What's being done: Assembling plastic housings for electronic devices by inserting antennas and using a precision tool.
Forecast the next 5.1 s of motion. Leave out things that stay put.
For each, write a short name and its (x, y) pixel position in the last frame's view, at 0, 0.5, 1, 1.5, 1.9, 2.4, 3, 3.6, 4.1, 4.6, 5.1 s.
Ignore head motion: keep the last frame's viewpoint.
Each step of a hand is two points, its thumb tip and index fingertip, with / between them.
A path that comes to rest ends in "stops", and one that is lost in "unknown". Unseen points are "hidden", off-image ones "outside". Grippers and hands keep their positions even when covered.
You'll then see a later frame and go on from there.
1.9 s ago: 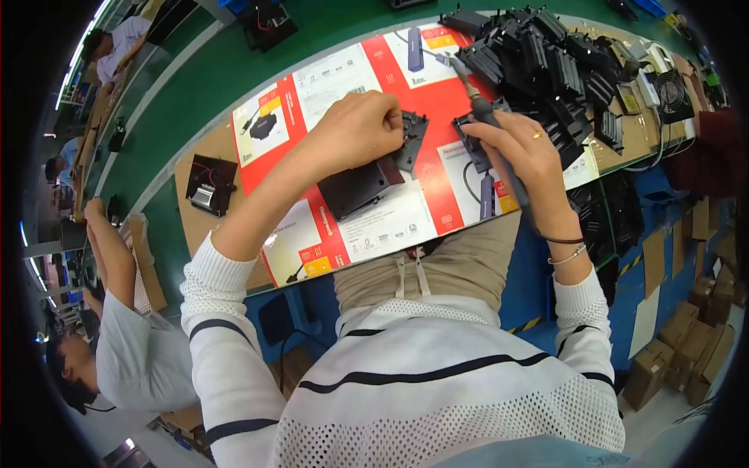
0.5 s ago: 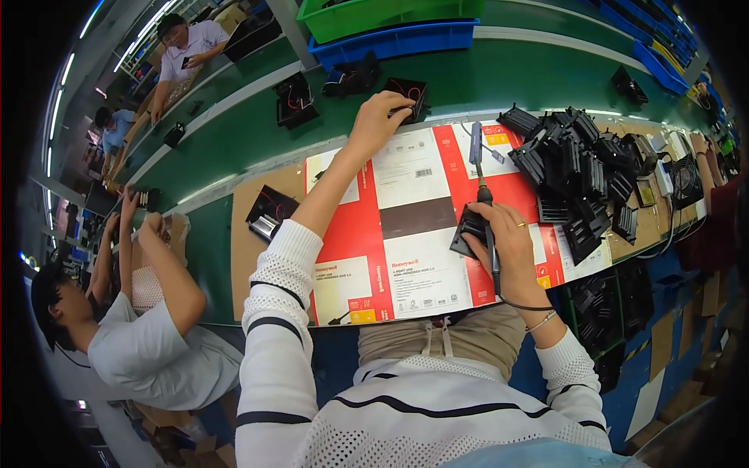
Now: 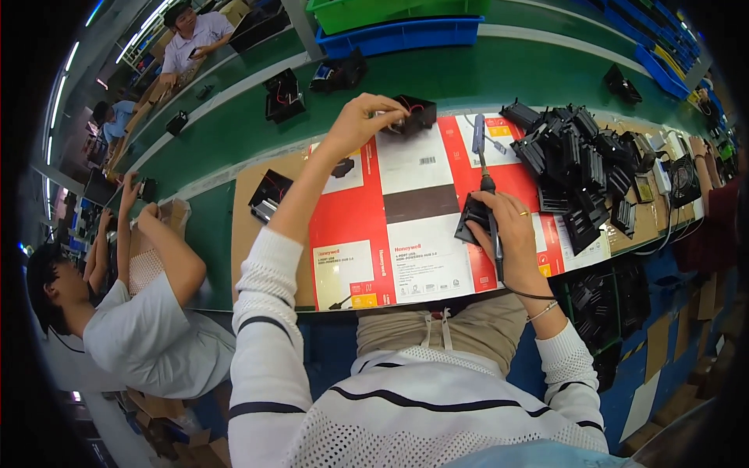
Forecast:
soldering iron: (489, 201) (468, 186) (435, 164) (433, 177) (424, 179) (423, 179) (469, 181) (493, 211) (529, 235) stops
black plastic box housing: (410, 117) (389, 185) (390, 185) (399, 196) (393, 198) (394, 195) (401, 195) (415, 242) (421, 241) stops
left hand: (398, 117)/(401, 112) (394, 181)/(394, 179) (402, 177)/(402, 170) (406, 179)/(404, 176) (397, 183)/(397, 180) (397, 185)/(399, 181) (403, 193)/(405, 192) (444, 213)/(442, 218) (452, 209)/(450, 211) stops
right hand: (477, 223)/(480, 196) (458, 202)/(458, 178) (427, 168)/(420, 154) (423, 181)/(419, 170) (417, 188)/(419, 176) (411, 189)/(418, 182) (448, 191)/(451, 175) (481, 230)/(481, 204) (517, 226)/(511, 218) (511, 224)/(505, 217) (515, 230)/(505, 221)

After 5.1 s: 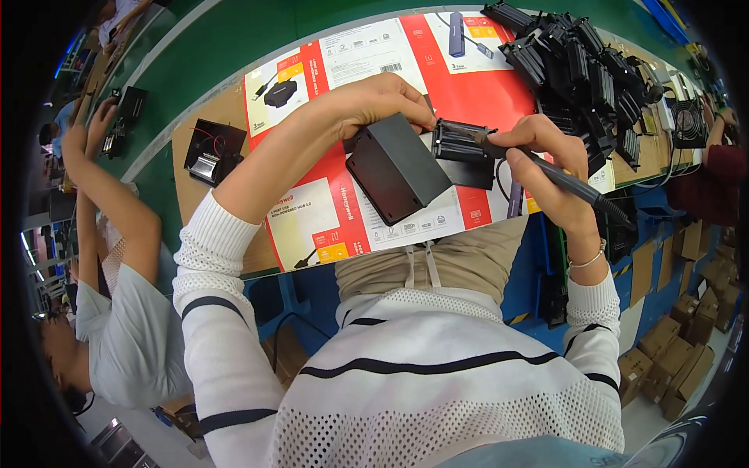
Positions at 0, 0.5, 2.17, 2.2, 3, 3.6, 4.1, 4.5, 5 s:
soldering iron: (529, 161) (528, 161) (508, 139) (506, 138) (547, 199) (531, 207) (553, 203) (620, 112) (626, 107)
black plastic box housing: (398, 168) (399, 170) (441, 174) (448, 175) (488, 183) (484, 188) (490, 185) outside (223, 27)
black ribbed plastic cover plate: (463, 153) (463, 153) (481, 151) (483, 151) (499, 145) (502, 148) (507, 150) outside (208, 39)
left hand: (432, 123)/(428, 126) (432, 123)/(427, 126) (450, 122)/(445, 113) (453, 123)/(448, 113) (466, 132)/(453, 122) (465, 133)/(454, 121) (459, 137)/(450, 125) outside (364, 79)/(362, 56)
right hand: (515, 159)/(501, 147) (515, 158)/(502, 145) (486, 163)/(492, 125) (485, 164)/(493, 124) (540, 184)/(535, 175) (522, 195)/(525, 179) (552, 191)/(552, 177) (603, 106)/(618, 81) (615, 104)/(610, 63)

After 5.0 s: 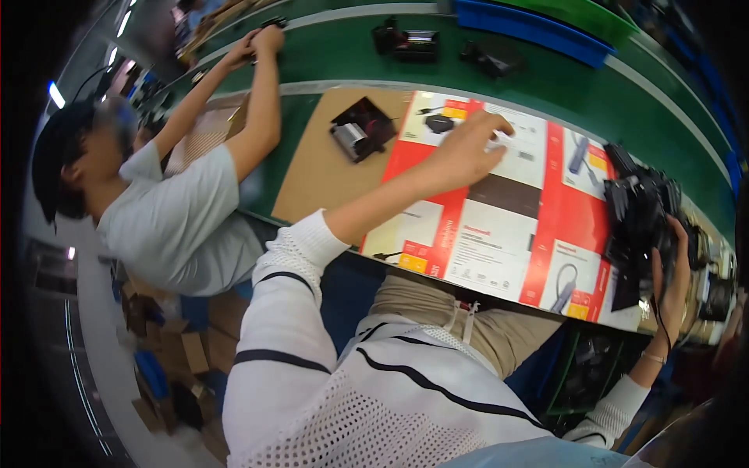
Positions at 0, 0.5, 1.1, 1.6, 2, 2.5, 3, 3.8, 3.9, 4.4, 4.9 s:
soldering iron: (672, 257) (676, 246) (533, 191) (527, 206) (548, 225) (579, 235) (581, 240) (577, 240) (580, 239) (546, 214) (547, 212)
black plastic box housing: (363, 129) (354, 124) (475, 191) (490, 204) (453, 237) (471, 221) (474, 219) stops
left hand: (501, 150)/(507, 133) (382, 133)/(378, 126) (470, 222)/(475, 215) (483, 206)/(488, 206) (499, 219)/(498, 222) (520, 197)/(511, 199) (517, 196)/(513, 201) (517, 195)/(513, 200) (517, 195)/(514, 200) (517, 194)/(513, 198) (524, 191)/(519, 199)
right hand: (664, 253)/(673, 218) (659, 225)/(682, 197) (515, 184)/(524, 171) (509, 215)/(512, 202) (544, 238)/(540, 218) (571, 224)/(572, 213) (568, 224)/(566, 220) (561, 224)/(561, 216) (566, 227)/(567, 218) (533, 212)/(537, 200) (534, 205)/(538, 197)

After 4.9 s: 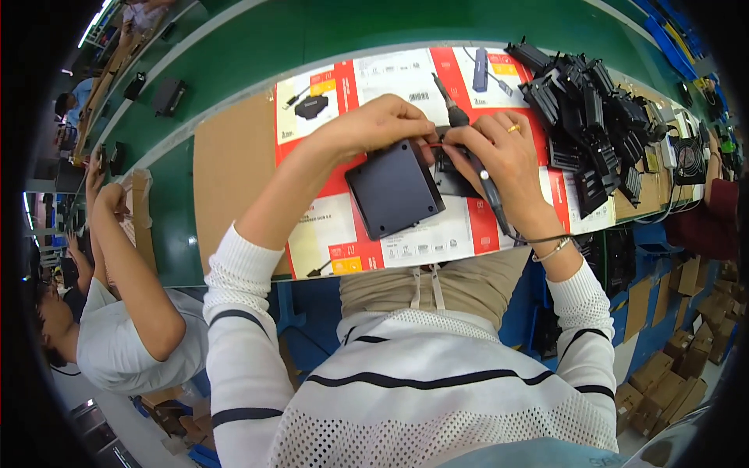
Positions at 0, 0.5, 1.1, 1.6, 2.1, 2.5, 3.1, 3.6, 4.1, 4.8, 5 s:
soldering iron: (470, 150) (494, 165) (549, 218) (546, 215) (540, 226) (557, 223) (539, 190) (492, 135) (487, 134) (488, 132) (475, 124)
black plastic box housing: (393, 188) (401, 200) (406, 209) (404, 207) (404, 208) (397, 209) (290, 26) stops
black ribbed plastic cover plate: (456, 167) (465, 172) (486, 170) (486, 170) (486, 171) (483, 169) (260, 47) stops
left hand: (435, 136)/(433, 146) (453, 156)/(446, 153) (474, 162)/(462, 156) (469, 160)/(458, 154) (467, 159)/(457, 152) (460, 155)/(450, 150) (315, 45)/(315, 42) (322, 63)/(332, 54) (321, 60)/(332, 54) (303, 57)/(302, 44) (301, 55)/(297, 43)
right hand: (452, 147)/(453, 138) (482, 157)/(480, 148) (543, 208)/(539, 194) (537, 205)/(533, 192) (531, 221)/(537, 206) (546, 211)/(557, 195) (524, 171)/(535, 151) (478, 121)/(491, 99) (483, 127)/(486, 101) (482, 116)/(488, 95) (472, 113)/(477, 89)

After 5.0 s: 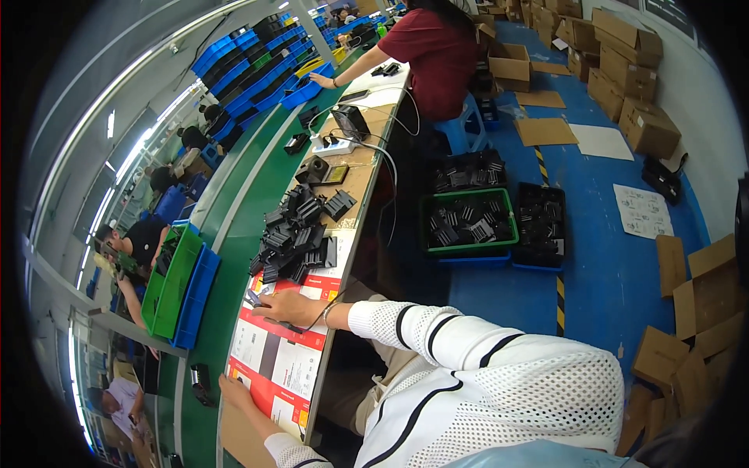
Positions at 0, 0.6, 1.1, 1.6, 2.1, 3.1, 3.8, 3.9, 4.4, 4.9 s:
soldering iron: (276, 317) (275, 320) (283, 321) (291, 312) (296, 308) (290, 314) (287, 312) (287, 311) (290, 305) (287, 300)
left hand: (226, 375)/(219, 372) (229, 378)/(224, 375) (241, 385)/(233, 381) (257, 380)/(247, 367) (271, 382)/(261, 366) (263, 382)/(257, 368) (262, 381)/(257, 368) (262, 379)/(257, 366) (253, 376)/(248, 365) (239, 272)/(236, 266)
right hand: (270, 317)/(255, 310) (271, 323)/(254, 314) (277, 323)/(260, 315) (289, 318)/(275, 315) (297, 315)/(283, 313) (289, 322)/(274, 319) (284, 318)/(271, 313) (285, 317)/(271, 312) (288, 314)/(274, 312) (284, 307)/(269, 303)

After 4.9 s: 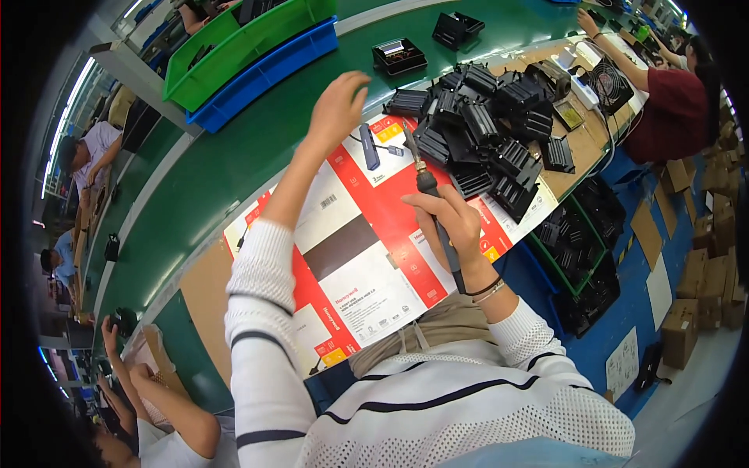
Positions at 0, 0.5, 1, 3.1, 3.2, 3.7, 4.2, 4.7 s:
soldering iron: (437, 211) (440, 209) (446, 206) (342, 246) (342, 246) (341, 250) (351, 239) (340, 252)
black plastic box housing: (398, 57) (398, 57) (398, 57) (267, 313) (268, 313) (258, 318) (252, 330) (252, 327)
black ribbed plastic cover plate: (406, 103) (409, 100) (372, 181) (351, 202) stops
left hand: (365, 90)/(366, 79) (416, 102)/(394, 86) (364, 170)/(379, 159) (325, 265)/(315, 260) (326, 265)/(316, 260) (317, 272)/(312, 264) (310, 283)/(309, 270) (312, 281)/(314, 271)
right hand: (417, 208)/(410, 196) (425, 203)/(418, 193) (432, 201)/(424, 193) (339, 258)/(313, 243) (339, 258)/(313, 243) (335, 266)/(316, 250) (338, 251)/(332, 245) (328, 274)/(324, 266)

